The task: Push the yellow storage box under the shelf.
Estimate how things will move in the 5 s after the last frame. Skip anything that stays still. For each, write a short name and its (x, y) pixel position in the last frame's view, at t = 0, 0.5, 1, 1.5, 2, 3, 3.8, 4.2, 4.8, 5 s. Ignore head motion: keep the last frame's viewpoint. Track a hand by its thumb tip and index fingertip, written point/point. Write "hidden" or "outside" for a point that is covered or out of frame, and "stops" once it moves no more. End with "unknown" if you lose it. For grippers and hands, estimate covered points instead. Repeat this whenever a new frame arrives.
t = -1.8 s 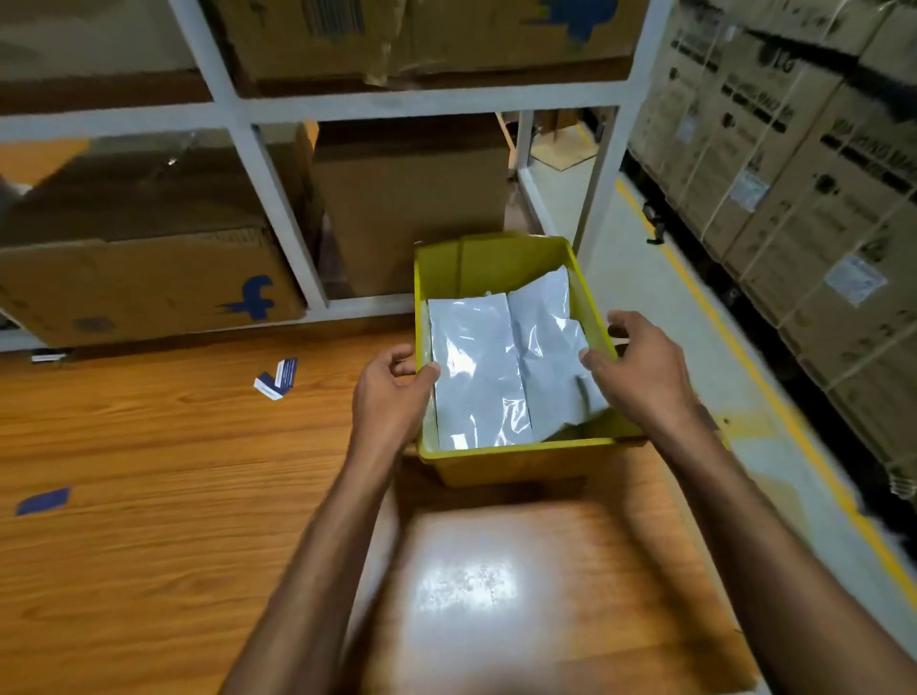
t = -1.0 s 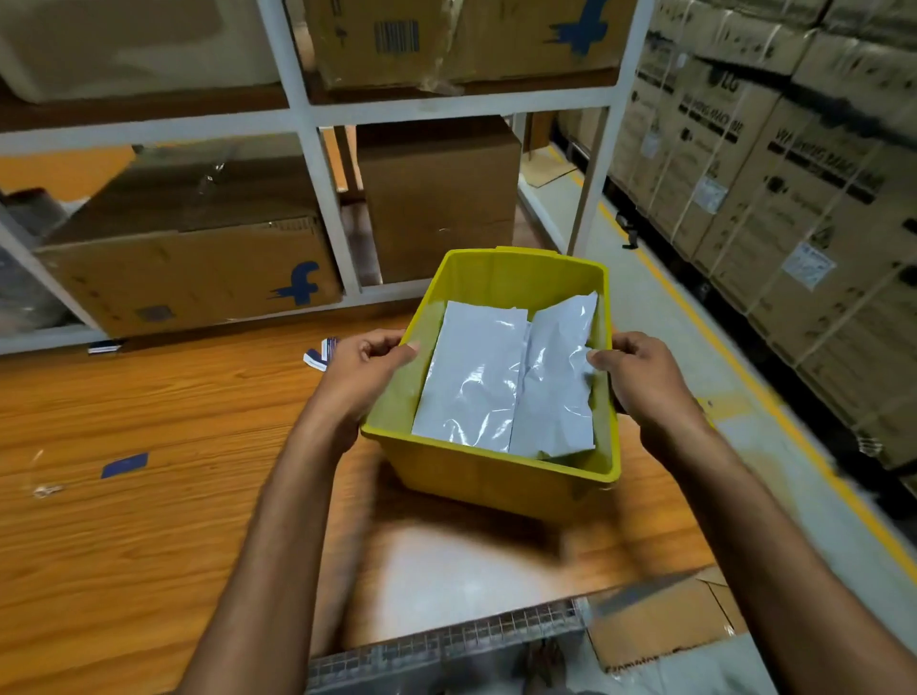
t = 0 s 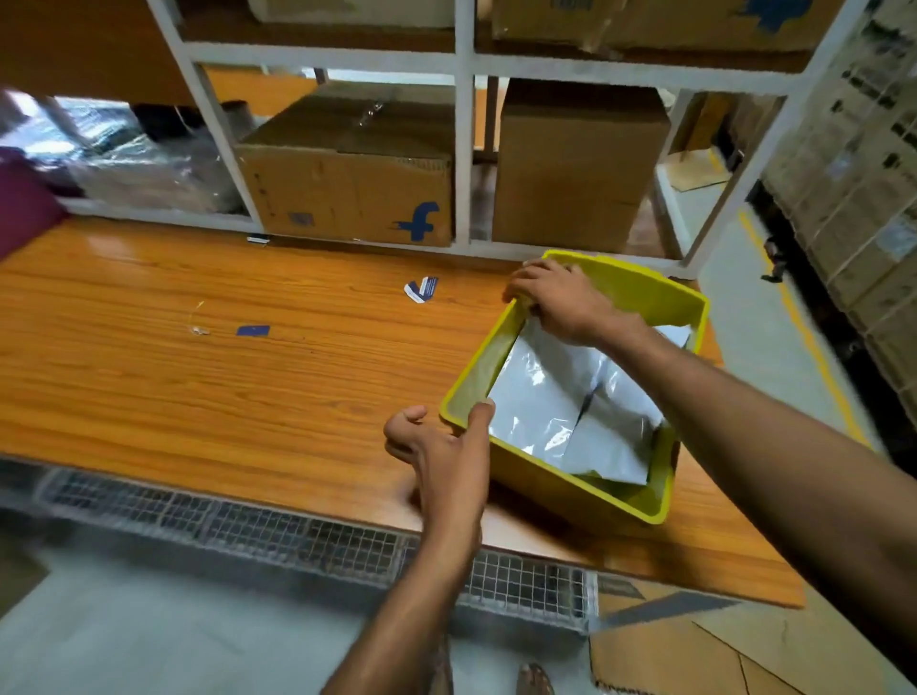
yellow storage box: (580, 387) (568, 375) (519, 329) (527, 388) (366, 515) outside outside outside stops
left hand: (488, 404)/(434, 415) (447, 375)/(428, 373) (399, 340)/(424, 340) (426, 404)/(413, 363) (232, 592)/(201, 527) outside outside outside outside outside
right hand: (541, 306)/(506, 294) (575, 271)/(582, 257) (625, 336)/(624, 319) (633, 375)/(614, 352) (501, 533)/(492, 479) outside outside/(1, 244) (33, 216)/(43, 214) (40, 219)/(45, 208) (41, 219)/(42, 208)

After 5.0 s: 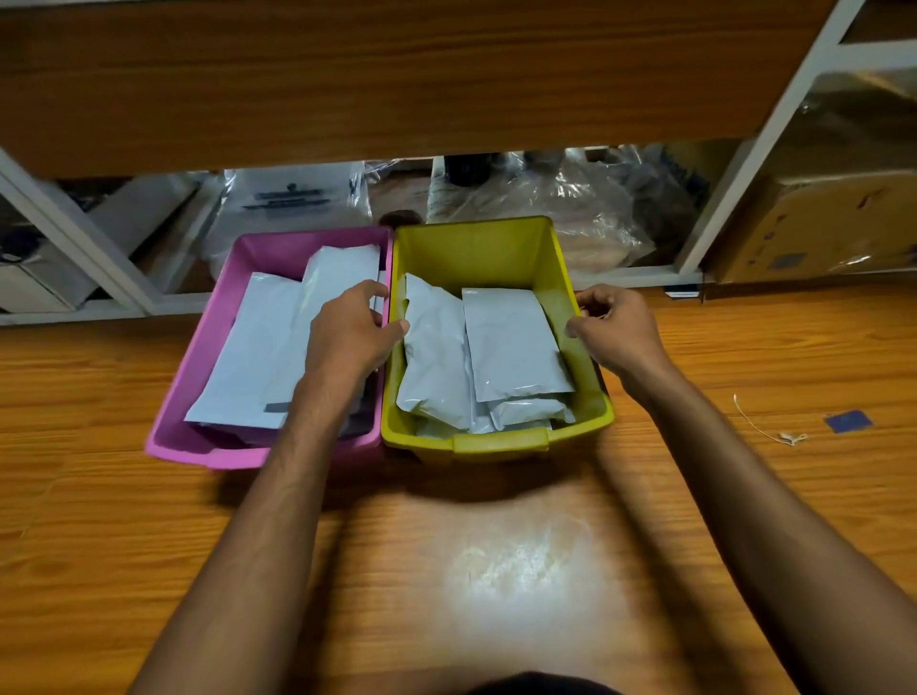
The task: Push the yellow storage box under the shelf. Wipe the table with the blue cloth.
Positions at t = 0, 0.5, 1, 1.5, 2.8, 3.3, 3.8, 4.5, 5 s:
left hand: (406, 319)/(387, 290) (407, 319)/(382, 292) (501, 407)/(486, 365) (678, 613)/(668, 566) outside outside outside outside outside
right hand: (570, 329)/(563, 312) (567, 335)/(558, 312) (629, 415)/(652, 367) (752, 595)/(773, 547) outside outside outside outside outside

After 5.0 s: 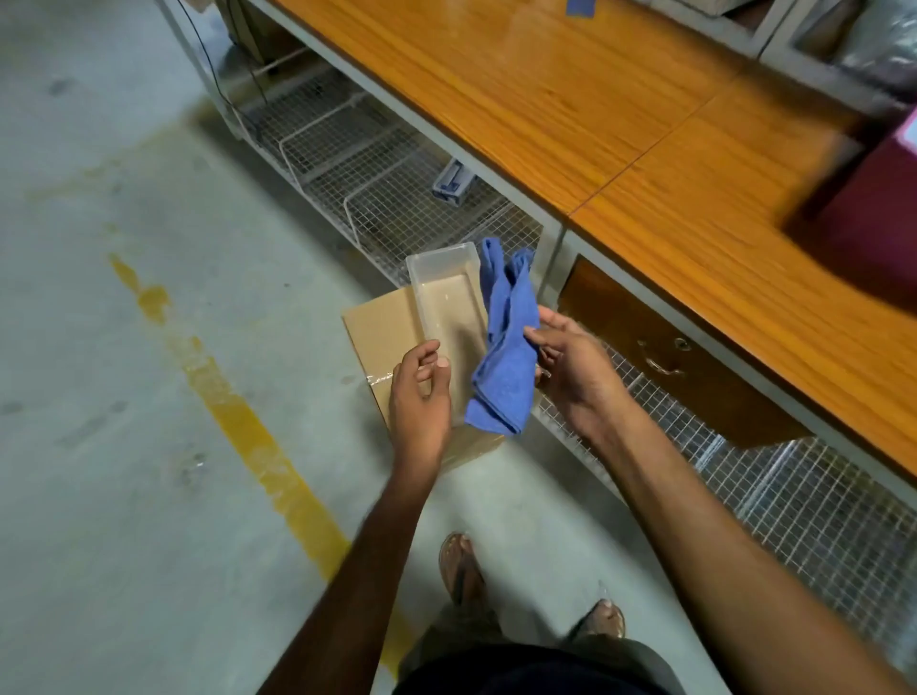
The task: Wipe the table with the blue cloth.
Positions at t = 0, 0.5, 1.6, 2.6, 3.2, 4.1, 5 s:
blue cloth: (504, 344) (609, 366) outside outside outside outside outside
left hand: (443, 361)/(444, 346) (502, 354)/(505, 333) outside outside outside outside outside
right hand: (532, 337)/(523, 319) (643, 391)/(642, 378) outside outside outside outside outside

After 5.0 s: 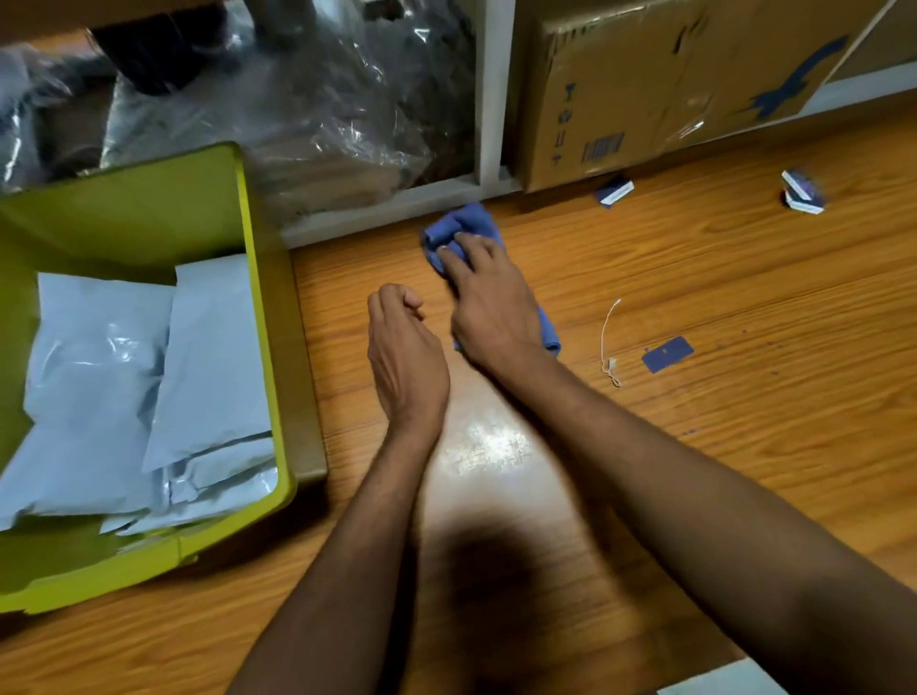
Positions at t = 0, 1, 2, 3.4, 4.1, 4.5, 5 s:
blue cloth: (470, 246) (394, 245) (450, 250) (577, 373) (651, 386) (657, 374) (701, 400)
left hand: (397, 324)/(409, 305) (419, 338)/(396, 303) (363, 463)/(378, 442) (513, 443)/(464, 396) (561, 428)/(521, 383) (566, 440)/(525, 393) (605, 482)/(564, 432)
right hand: (452, 294)/(447, 251) (410, 282)/(392, 249) (424, 309)/(422, 265) (600, 426)/(584, 365) (642, 460)/(632, 393) (655, 451)/(642, 383) (703, 478)/(678, 416)

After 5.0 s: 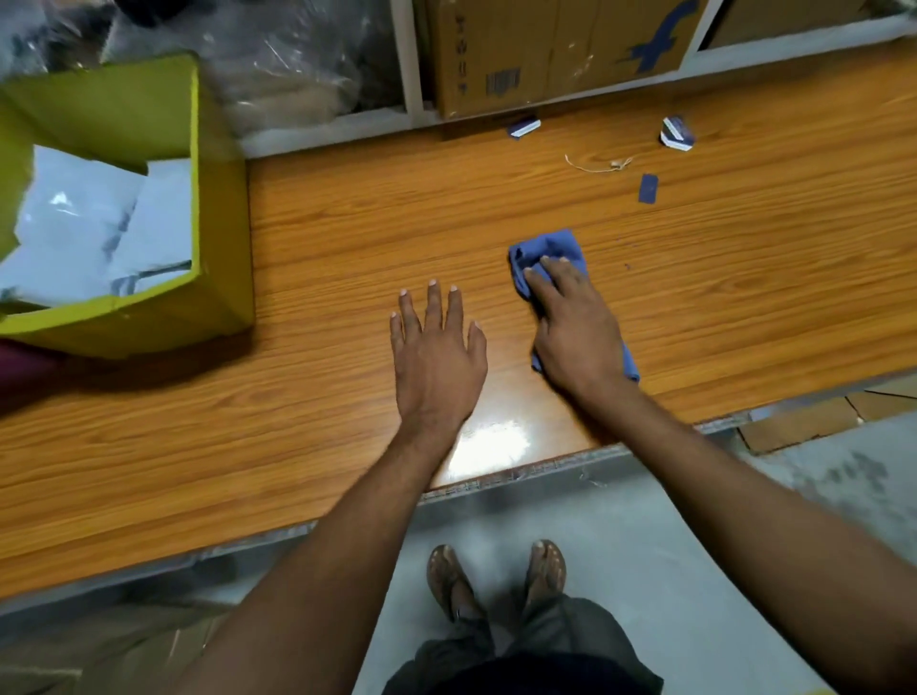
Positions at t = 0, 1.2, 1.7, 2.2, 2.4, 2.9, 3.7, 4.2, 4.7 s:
blue cloth: (552, 267) (633, 212) (655, 227) (626, 229) (589, 263) (627, 193) (543, 201) (511, 177) (530, 141)
plain blue tag: (648, 188) (648, 188) (648, 188) (648, 188) (648, 188) (652, 174) (754, 152) stops
left hand: (473, 329)/(451, 298) (503, 305)/(470, 280) (506, 305)/(482, 274) (507, 299)/(485, 267) (508, 300)/(487, 270) (500, 255)/(479, 229) (498, 249)/(472, 217) (478, 208)/(455, 184) (475, 207)/(454, 182)
right hand: (549, 327)/(540, 285) (616, 275)/(607, 240) (643, 283)/(639, 248) (606, 317)/(601, 269) (609, 314)/(601, 265) (617, 244)/(608, 209) (548, 264)/(531, 220) (516, 226)/(500, 189) (527, 192)/(524, 147)

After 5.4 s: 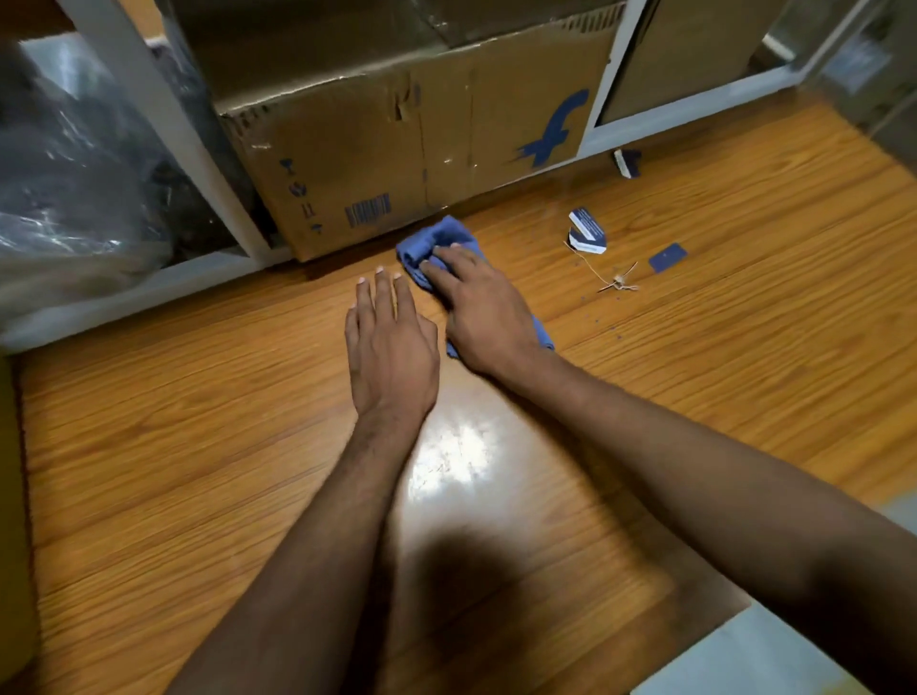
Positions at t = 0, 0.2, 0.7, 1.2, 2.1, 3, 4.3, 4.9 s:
blue cloth: (441, 251) (557, 184) (584, 192) (610, 222) (578, 323) (626, 436) (693, 352) (675, 356)
white string: (610, 279) (627, 276) (664, 222) stops
folded blue and white label: (586, 231) (621, 217) (692, 183) stops
left hand: (413, 318)/(390, 280) (416, 317)/(393, 283) (435, 315)/(405, 284) (461, 342)/(438, 306) (479, 358)/(462, 328) (546, 465)/(501, 423) (573, 339)/(579, 323) (487, 342)/(489, 333)
right hand: (464, 299)/(453, 255) (549, 241)/(546, 211) (579, 244)/(576, 211) (591, 286)/(585, 243) (596, 370)/(568, 329) (673, 495)/(640, 435) (712, 415)/(685, 378) (701, 400)/(670, 366)

